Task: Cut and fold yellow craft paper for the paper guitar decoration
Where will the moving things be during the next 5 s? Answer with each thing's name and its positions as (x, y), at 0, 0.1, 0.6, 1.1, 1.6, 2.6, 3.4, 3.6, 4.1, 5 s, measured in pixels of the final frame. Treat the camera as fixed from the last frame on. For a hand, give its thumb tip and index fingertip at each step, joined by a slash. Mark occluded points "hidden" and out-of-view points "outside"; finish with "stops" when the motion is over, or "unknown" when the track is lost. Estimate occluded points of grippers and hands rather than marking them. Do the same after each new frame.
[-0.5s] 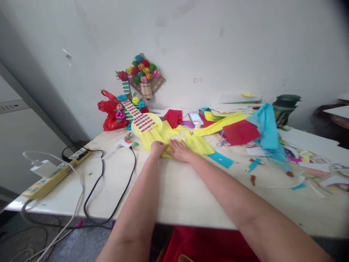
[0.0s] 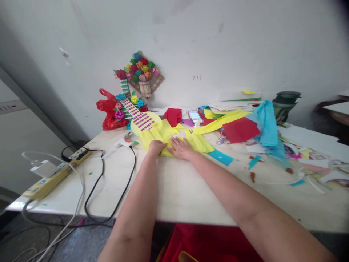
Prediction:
right hand: (167, 148)/(170, 139) (167, 148)/(170, 139) (167, 149)/(170, 140) (167, 150)/(170, 140) (167, 150)/(171, 139) (172, 151)/(172, 142) (177, 146)/(176, 136) (171, 147)/(171, 139) (171, 152)/(172, 144) unknown

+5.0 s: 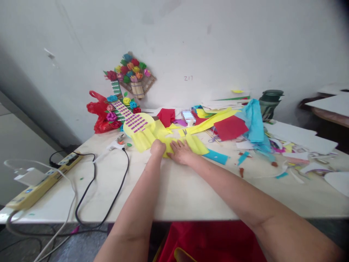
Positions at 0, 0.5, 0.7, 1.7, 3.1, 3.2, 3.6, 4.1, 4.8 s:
left hand: (162, 145)/(160, 144) (168, 143)/(164, 144) (169, 142)/(166, 143) (171, 143)/(166, 144) (167, 140)/(163, 143) (166, 141)/(163, 143) (166, 141)/(163, 143) (165, 138)/(162, 141) (162, 137)/(160, 139)

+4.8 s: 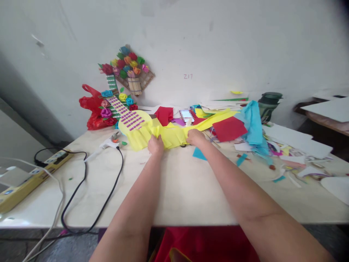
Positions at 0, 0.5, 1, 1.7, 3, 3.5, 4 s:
pleated yellow crepe paper: (163, 135) (161, 134) (160, 134) (160, 135) (151, 133) stops
black-handled scissors: (184, 146) (183, 143) (183, 142) (193, 127) (174, 144) stops
left hand: (159, 136)/(157, 138) (158, 135)/(156, 138) (157, 135)/(155, 138) (157, 135)/(155, 138) (153, 133)/(151, 133) stops
right hand: (190, 139)/(189, 136) (183, 145)/(181, 146) (184, 142)/(185, 136) (195, 130)/(196, 128) (172, 141)/(174, 150) (171, 139)/(173, 146) (171, 138)/(172, 148)

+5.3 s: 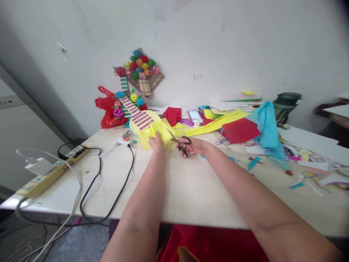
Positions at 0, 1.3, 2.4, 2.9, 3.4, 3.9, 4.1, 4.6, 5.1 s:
left hand: (159, 132)/(157, 130) (158, 132)/(156, 131) (160, 131)/(159, 129) (160, 131)/(160, 131) (161, 131)/(160, 130) (162, 131)/(161, 130) (161, 130)/(160, 130) (164, 130)/(163, 130) (165, 130)/(164, 130)

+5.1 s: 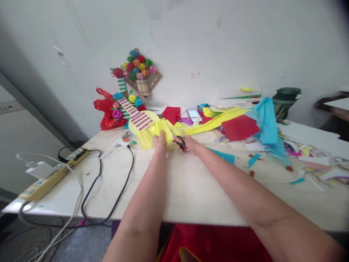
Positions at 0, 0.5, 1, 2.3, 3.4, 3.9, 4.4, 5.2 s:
right hand: (173, 136)/(174, 143) (172, 138)/(176, 143) (175, 135)/(172, 143) (172, 134)/(173, 142) (173, 134)/(176, 140) (175, 132)/(175, 138) (176, 131)/(175, 137) (177, 130)/(175, 136)

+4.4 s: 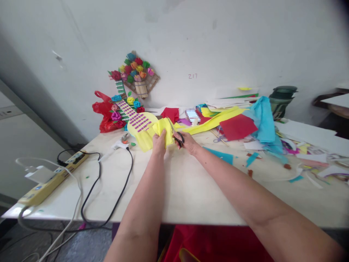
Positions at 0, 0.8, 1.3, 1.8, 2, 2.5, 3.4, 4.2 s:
black-handled scissors: (176, 136) (177, 136) (177, 135) (178, 135) (178, 134) (178, 133) hidden (192, 129)

